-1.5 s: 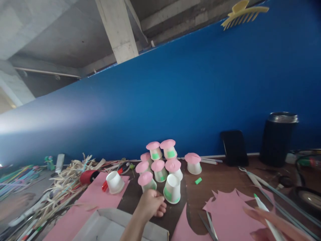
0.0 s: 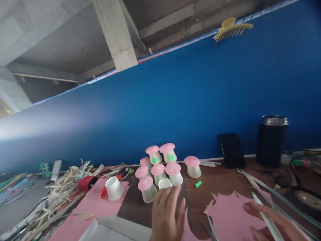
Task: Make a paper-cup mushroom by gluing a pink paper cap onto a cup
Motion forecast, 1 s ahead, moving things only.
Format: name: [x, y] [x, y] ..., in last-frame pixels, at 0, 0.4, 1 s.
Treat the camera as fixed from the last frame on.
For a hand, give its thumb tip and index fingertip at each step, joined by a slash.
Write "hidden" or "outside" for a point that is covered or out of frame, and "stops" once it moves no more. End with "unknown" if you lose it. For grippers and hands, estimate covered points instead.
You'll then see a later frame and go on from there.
pink paper sheet with scalloped cuts: [230, 220] [230, 220] [241, 228]

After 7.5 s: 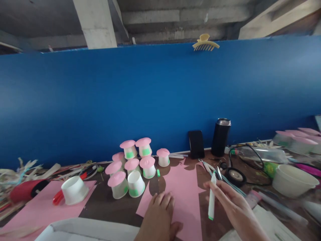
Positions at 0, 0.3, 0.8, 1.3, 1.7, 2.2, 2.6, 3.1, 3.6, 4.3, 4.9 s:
white paper cup with green marks: [136, 183] [136, 183] [136, 180] [138, 182] [139, 184] [154, 182] [181, 200] [163, 187] [160, 185] stops
white and green marker: [212, 196] [221, 203] [218, 203] [213, 204] [216, 206] [220, 198] [230, 194] [203, 222] [216, 213] [200, 221] [208, 212]
pink paper sheet with scalloped cuts: [181, 197] [181, 199] [181, 199] [181, 199] [181, 199] [181, 199] [181, 199] [180, 201] [191, 195] [184, 192] [184, 193]
left hand: [182, 224]/[176, 197] [144, 186]/[145, 173] [141, 183]/[129, 169] [142, 181]/[132, 168] [144, 182]/[131, 168] [159, 186]/[148, 167] [186, 200]/[171, 175] [164, 190]/[150, 172] [162, 186]/[149, 170] [162, 184]/[150, 170] [162, 183]/[149, 169]
right hand: [210, 184]/[205, 186] [214, 185]/[211, 176] [214, 190]/[209, 184] [210, 195]/[203, 189] [216, 194]/[206, 189] [217, 195]/[209, 182] [217, 189]/[210, 185] [210, 234]/[190, 216] [210, 211]/[205, 211] [207, 237]/[191, 222] [203, 212]/[198, 209]

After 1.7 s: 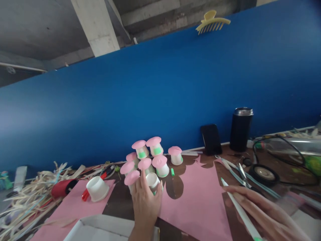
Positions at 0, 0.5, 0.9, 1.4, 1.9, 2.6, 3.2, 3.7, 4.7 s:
white paper cup with green marks: [153, 183] [168, 181] [199, 201] [178, 187] [175, 184] [176, 184] [174, 183] [176, 183] [188, 196]
white and green marker: [241, 211] [246, 202] [259, 198] [226, 227] [242, 218] [223, 225] [232, 216] [231, 224] [224, 217]
pink paper sheet with scalloped cuts: [199, 199] [199, 199] [199, 199] [198, 200] [210, 194] [202, 190] [202, 191] [202, 192] [204, 199]
left hand: [158, 181]/[143, 169] [172, 186]/[160, 167] [203, 202]/[184, 174] [178, 190]/[163, 172] [176, 186]/[161, 170] [176, 185]/[162, 169] [175, 183]/[161, 169] [177, 184]/[163, 169] [190, 195]/[180, 173]
right hand: [240, 198]/[226, 190] [242, 199]/[229, 183] [241, 191]/[231, 185] outside/[210, 219] [234, 215]/[228, 214] outside/[212, 225] [226, 216]/[219, 212] outside/[218, 222] [220, 226]/[210, 213]

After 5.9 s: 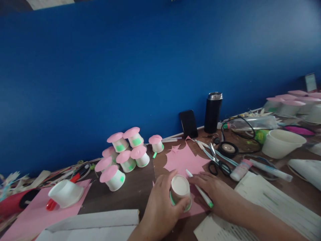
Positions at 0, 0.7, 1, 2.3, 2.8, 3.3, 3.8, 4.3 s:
white paper cup with green marks: [180, 191] [182, 193] [182, 194] [172, 196] [177, 198] [180, 196] stops
white and green marker: [200, 189] [200, 190] [200, 190] hidden hidden [232, 188] [221, 206] [211, 214]
left hand: [184, 196]/[178, 172] [185, 201]/[179, 174] [185, 202]/[181, 175] [162, 172]/[166, 168] [187, 202]/[183, 181] [193, 208]/[185, 183] [191, 206]/[187, 181] [191, 204]/[186, 181]

